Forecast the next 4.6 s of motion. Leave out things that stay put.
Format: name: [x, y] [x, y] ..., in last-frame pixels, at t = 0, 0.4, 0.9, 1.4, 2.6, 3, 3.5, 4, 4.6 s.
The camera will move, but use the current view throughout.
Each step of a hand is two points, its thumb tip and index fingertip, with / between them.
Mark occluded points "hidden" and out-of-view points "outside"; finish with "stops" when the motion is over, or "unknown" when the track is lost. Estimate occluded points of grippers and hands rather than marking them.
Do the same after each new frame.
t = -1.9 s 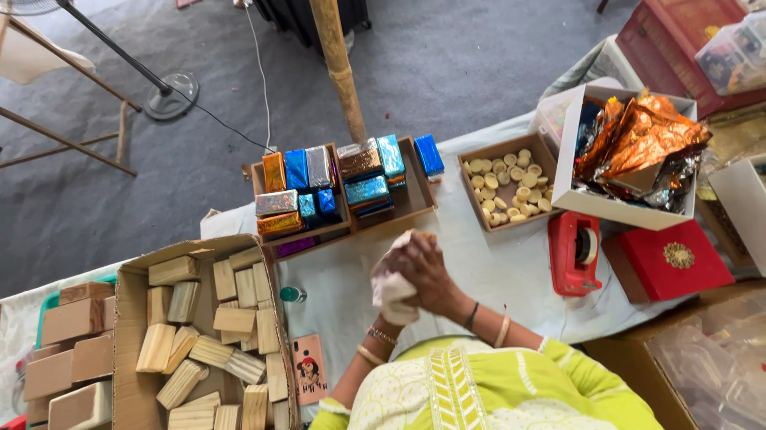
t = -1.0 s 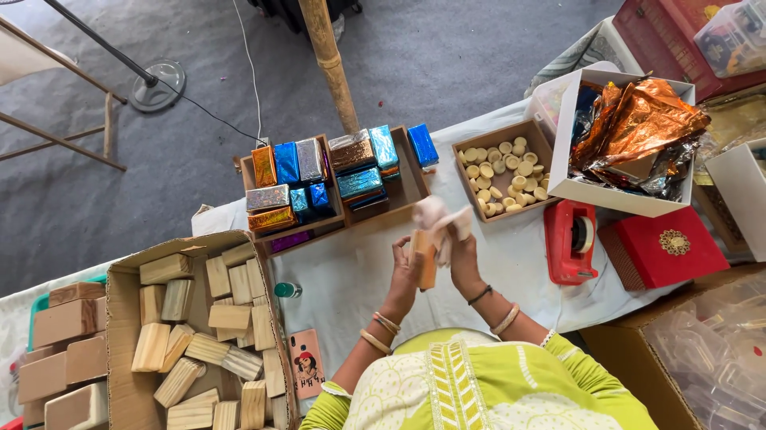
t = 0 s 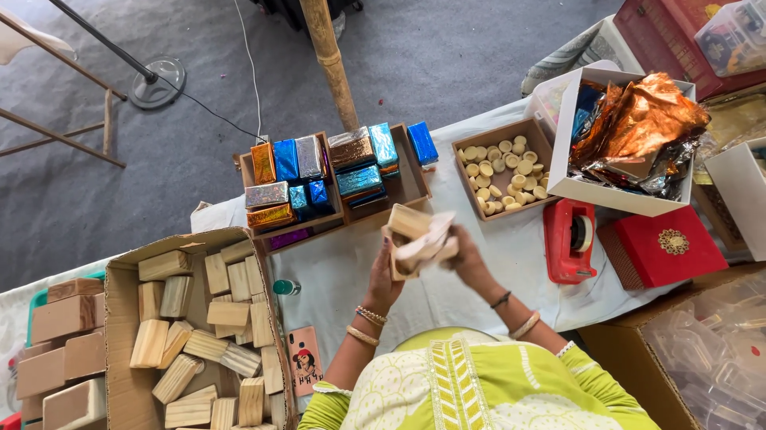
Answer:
pale pink cloth: [429, 244] [404, 262] [399, 277] [425, 268] [489, 254] [488, 253] [486, 253] [447, 248] [435, 251]
small wooden box with swivel lid: [405, 242] [416, 231] [409, 230] [417, 239] [400, 233] stops
left hand: [384, 242]/[403, 231] [403, 236]/[424, 235] [392, 238]/[413, 232] [407, 247]/[416, 242] [479, 193]/[481, 192] [480, 186]/[480, 186] [477, 184]/[472, 180] [440, 251]/[453, 247] [430, 266]/[434, 262]
right hand: [448, 242]/[440, 230] [417, 283]/[413, 244] [418, 279]/[408, 265] [429, 278]/[432, 262] [493, 273]/[501, 250] [492, 271]/[498, 249] [492, 272]/[500, 253] [451, 276]/[449, 248] [444, 265]/[439, 260]

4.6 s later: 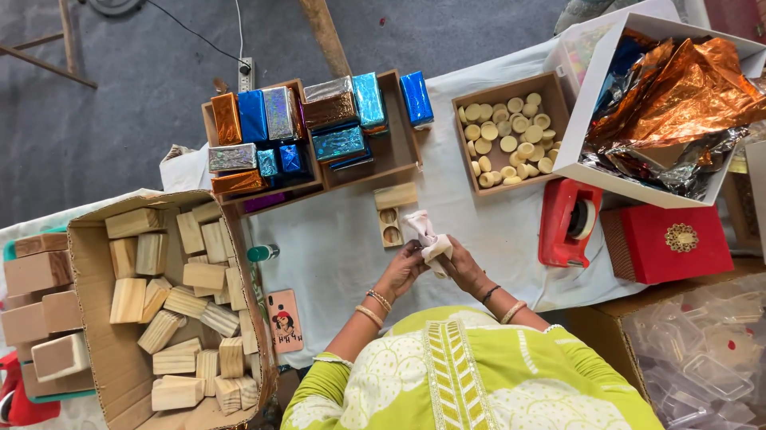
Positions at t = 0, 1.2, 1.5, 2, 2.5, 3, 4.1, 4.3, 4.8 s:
pale pink cloth: [427, 238] [472, 238] [468, 242] [468, 243] [467, 242] [467, 242] [475, 240] [476, 237] [500, 229]
small round cream cup: hidden hidden hidden hidden hidden [480, 194] [390, 220] stops
left hand: [423, 249]/[428, 244] [431, 222]/[427, 219] [479, 183]/[483, 176] [497, 180]/[516, 163] [510, 174]/[511, 156] [482, 198]/[481, 185] [387, 222]/[385, 220] [384, 223]/[377, 213] [390, 239]/[382, 227]
right hand: [435, 254]/[431, 246] [479, 257]/[485, 238] [477, 260]/[483, 241] [477, 259]/[482, 239] [477, 257]/[482, 237] [477, 257]/[481, 238] [479, 257]/[485, 242] [480, 256]/[486, 241] [421, 224]/[414, 208]

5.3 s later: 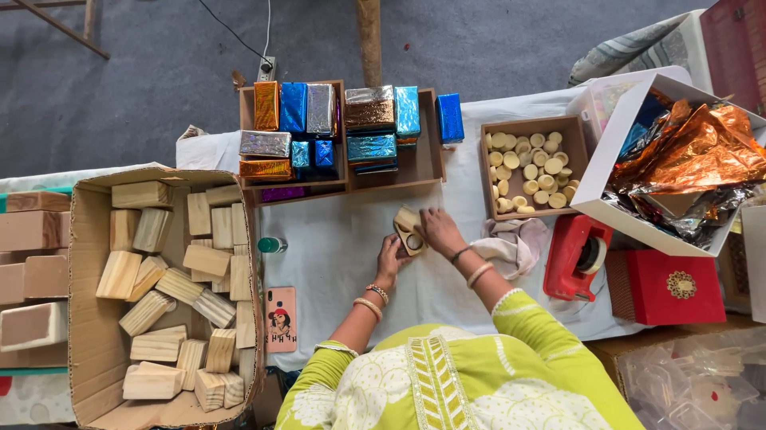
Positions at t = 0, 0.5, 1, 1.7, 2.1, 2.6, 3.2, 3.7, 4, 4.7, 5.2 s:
orange and silver foil sheet: [706, 149] [706, 149] [706, 149] [706, 149] [706, 149] [717, 138] [718, 135] [695, 130] [686, 127] [641, 133] [516, 225]
left hand: [399, 239]/[402, 234] [407, 236]/[406, 232] [406, 243]/[401, 233] [563, 208]/[565, 201] [683, 187]/[705, 161] [677, 157]/[668, 154] [674, 182]/[684, 151] [654, 157]/[648, 154] [647, 154]/[647, 146] [583, 110]/[588, 118] [486, 189]/[491, 195]
right hand: [415, 226]/[423, 217] [416, 247]/[423, 214] [447, 242]/[456, 207] [698, 194]/[708, 188] [651, 186]/[688, 166] [645, 184]/[670, 173] [689, 171]/[682, 169] [670, 168]/[686, 163] [643, 166]/[697, 159] [640, 169]/[695, 155] [584, 208]/[605, 171]

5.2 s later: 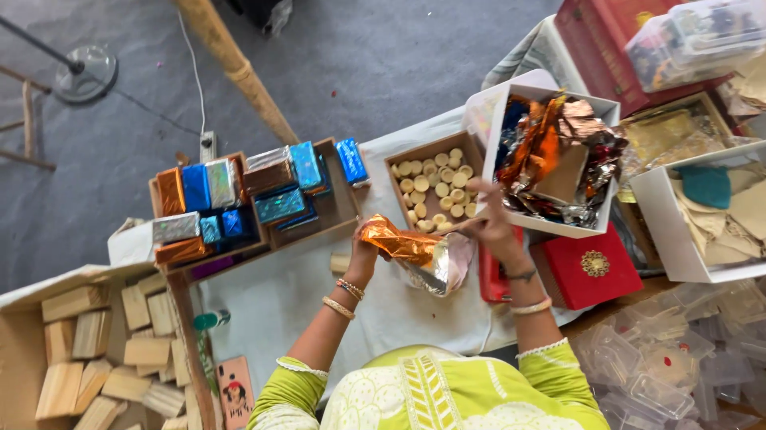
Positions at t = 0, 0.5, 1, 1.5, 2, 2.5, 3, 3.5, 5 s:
small wooden box with swivel lid: [341, 264] [341, 264] [341, 264] [347, 257] [351, 263] [373, 253] [341, 286] stops
orange and silver foil sheet: [414, 251] [366, 272] [338, 305] [331, 306] [334, 310] [343, 301] [347, 290] [341, 290] [337, 280]
left hand: [380, 223]/[388, 227] [341, 274]/[337, 280] [317, 305]/[311, 309] [313, 311]/[312, 298] [313, 311]/[313, 294] [321, 301]/[319, 283] [322, 289]/[317, 273] [323, 298]/[316, 281] [336, 300]/[319, 275]
right hand: [458, 226]/[471, 188] [371, 255]/[372, 253] [357, 252]/[361, 241] [351, 269]/[353, 246] [358, 276]/[355, 251] [374, 264]/[382, 247] [348, 301]/[339, 285] [349, 301]/[341, 283] [346, 260]/[346, 256]

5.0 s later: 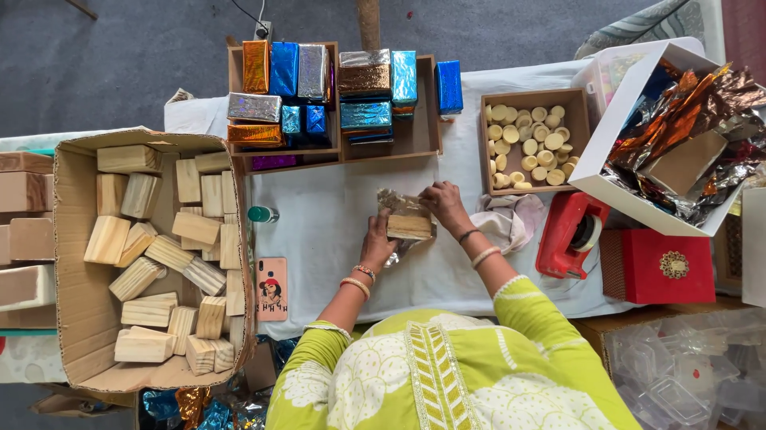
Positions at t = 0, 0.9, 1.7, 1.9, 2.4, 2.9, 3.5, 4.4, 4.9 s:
small wooden box with swivel lid: [409, 226] [415, 217] [420, 205] [418, 203] [415, 203] [419, 199] [414, 198] [413, 197] [421, 197]
orange and silver foil sheet: [406, 219] [415, 227] [418, 213] [417, 214] [415, 216] [418, 215] [416, 211] [414, 202] [421, 197]
left hand: [399, 239]/[389, 210] [400, 217]/[403, 213] [403, 211]/[405, 206] [399, 215]/[405, 210] [387, 205]/[391, 201] [406, 217]/[411, 205] [406, 245]/[408, 207] [402, 225]/[408, 207] [409, 202]/[405, 198]
right hand: [421, 201]/[423, 197] [430, 227]/[424, 215] [436, 220]/[430, 207] [436, 217]/[430, 206] [434, 215]/[428, 206] [430, 214]/[429, 206] [442, 242]/[434, 212] [437, 215]/[436, 205] [432, 190]/[440, 187]

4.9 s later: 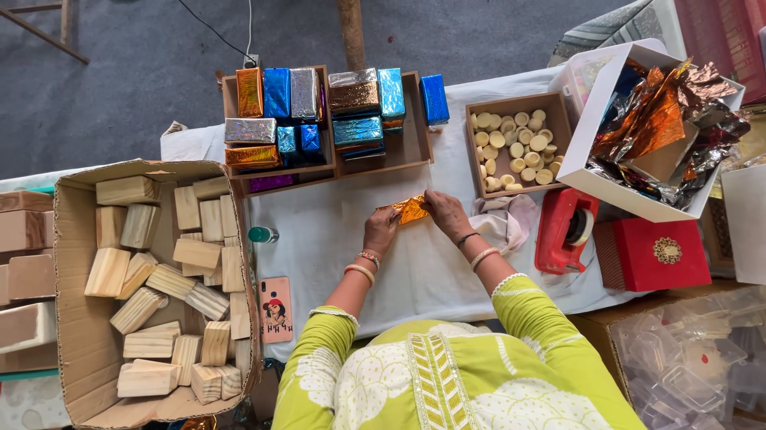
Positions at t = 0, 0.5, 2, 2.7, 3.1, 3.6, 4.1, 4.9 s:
left hand: [400, 216]/[396, 212] [395, 208]/[385, 203] [389, 215]/[387, 213] [385, 213]/[383, 213] [385, 211]/[381, 213] [383, 212]/[376, 213] [398, 220]/[407, 206] [396, 220]/[405, 207]

